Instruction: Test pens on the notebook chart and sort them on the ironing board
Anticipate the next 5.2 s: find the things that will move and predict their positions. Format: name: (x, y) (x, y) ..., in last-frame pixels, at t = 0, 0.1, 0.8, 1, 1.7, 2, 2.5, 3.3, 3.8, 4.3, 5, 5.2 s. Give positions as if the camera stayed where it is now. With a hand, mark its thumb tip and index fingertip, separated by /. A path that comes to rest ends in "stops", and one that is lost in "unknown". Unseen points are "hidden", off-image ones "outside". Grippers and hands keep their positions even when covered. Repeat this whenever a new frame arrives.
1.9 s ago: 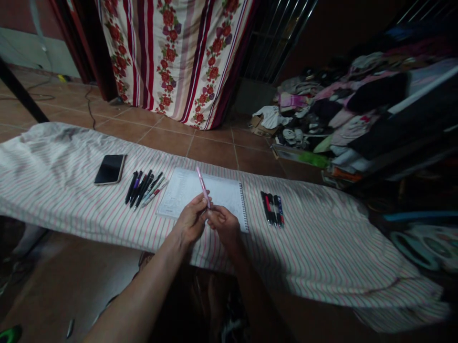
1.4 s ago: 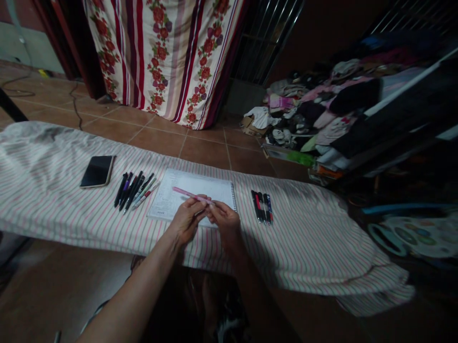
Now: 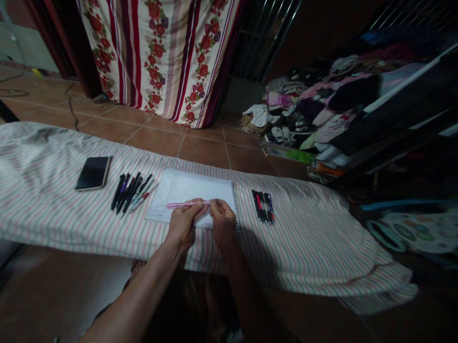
pink pen barrel: (183, 204) (183, 204) (209, 210) stops
short pink pen tip section: (206, 202) (206, 202) (219, 203) (214, 205) stops
left hand: (203, 202)/(200, 201) (204, 202)/(202, 200) (207, 210)/(207, 209) (208, 218)/(209, 212) (212, 213)/(212, 223) stops
right hand: (212, 201)/(211, 203) (212, 200)/(210, 203) (225, 199)/(223, 198) (219, 199)/(217, 199) (216, 201)/(212, 198) (216, 200)/(216, 201) (213, 201)/(213, 202) (214, 201)/(217, 195) (213, 202)/(216, 197) stops

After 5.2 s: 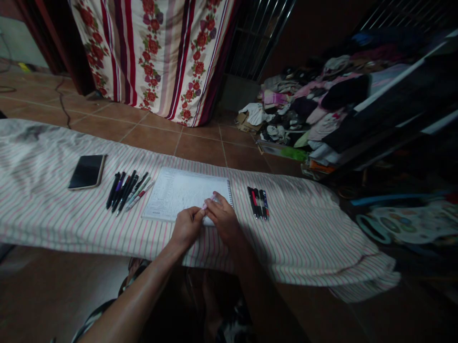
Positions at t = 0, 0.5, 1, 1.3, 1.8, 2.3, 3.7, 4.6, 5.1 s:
pink pen barrel: (203, 208) (202, 208) (202, 208) (201, 208) (202, 208) (202, 209) (202, 209) (197, 214) (193, 215)
right hand: (208, 201)/(212, 193) (206, 201)/(212, 194) (205, 200)/(206, 201) (207, 201)/(205, 198) (209, 200)/(209, 198) (206, 202)/(206, 203) (209, 200)/(208, 199) (212, 197)/(211, 196) (214, 195)/(214, 196)

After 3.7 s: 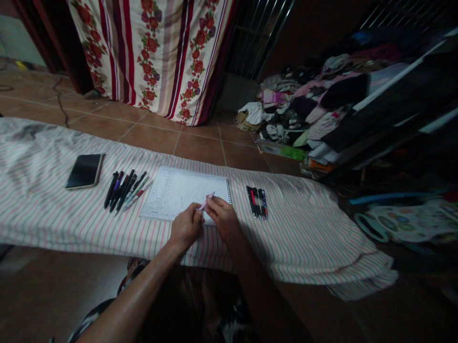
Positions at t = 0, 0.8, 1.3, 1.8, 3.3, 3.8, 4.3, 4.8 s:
pink pen barrel: (201, 209) (196, 213) (192, 214) (190, 212) (187, 213) (185, 214) (177, 213) (178, 212)
short pink pen tip section: (210, 197) (214, 196) (216, 195) (219, 195) (218, 191) stops
thin white ink refill: hidden hidden (203, 207) (203, 205) (202, 203) (199, 206) (191, 204) (192, 205)
right hand: (208, 199)/(207, 198) (211, 196)/(210, 196) (213, 194)/(213, 196) (220, 190)/(222, 194) (211, 194)/(210, 196) (206, 197)/(205, 198) stops

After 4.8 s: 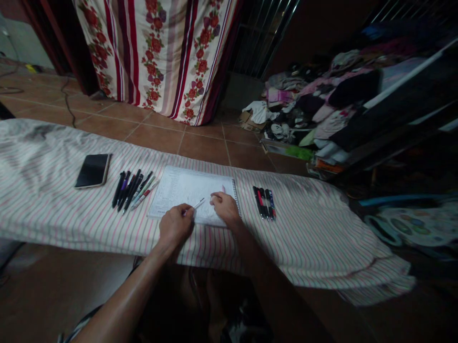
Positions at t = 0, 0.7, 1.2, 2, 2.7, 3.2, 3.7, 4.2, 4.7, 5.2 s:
pink pen barrel: (185, 212) (190, 215) (190, 216) (189, 214) (184, 211) (185, 201) (193, 201) (189, 202) stops
thin white ink refill: (198, 205) (203, 206) (203, 207) (208, 206) (209, 206) (209, 208) (208, 210) (208, 210) (210, 210) (215, 210)
left hand: (192, 209)/(192, 211) (198, 210)/(198, 211) (198, 211)/(199, 211) (192, 215)/(192, 212) (187, 213)/(188, 209) (191, 205)/(192, 199) (188, 204)/(191, 198) (188, 208)/(188, 205) (197, 215)/(196, 213) (200, 216)/(199, 217)
right hand: (214, 198)/(209, 197) (203, 203)/(201, 207) (205, 202)/(202, 206) (219, 196)/(219, 199) (220, 199)/(224, 205) (217, 201)/(221, 208) (217, 203)/(221, 209) (220, 204)/(222, 207) (222, 203)/(223, 205) (218, 205)/(221, 208)

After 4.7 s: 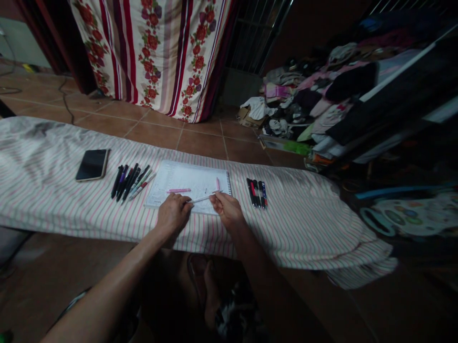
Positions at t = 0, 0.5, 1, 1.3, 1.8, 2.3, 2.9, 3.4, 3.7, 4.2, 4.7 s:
left hand: (191, 204)/(190, 202) (194, 204)/(194, 206) (191, 201)/(191, 201) (190, 202)/(192, 201) (187, 202)/(189, 198) (184, 202)/(186, 199) (182, 201)/(184, 200) (183, 199)/(185, 197) (185, 199)/(186, 197) (188, 201)/(191, 198) (189, 200)/(191, 200)
right hand: (215, 192)/(216, 195) (211, 194)/(213, 197) (210, 196)/(212, 200) (211, 196)/(211, 201) (209, 196)/(212, 200) (208, 198)/(207, 198) (210, 199)/(206, 195) (210, 198)/(206, 195) (209, 197)/(207, 196) (213, 199)/(209, 196) (214, 201)/(210, 200)

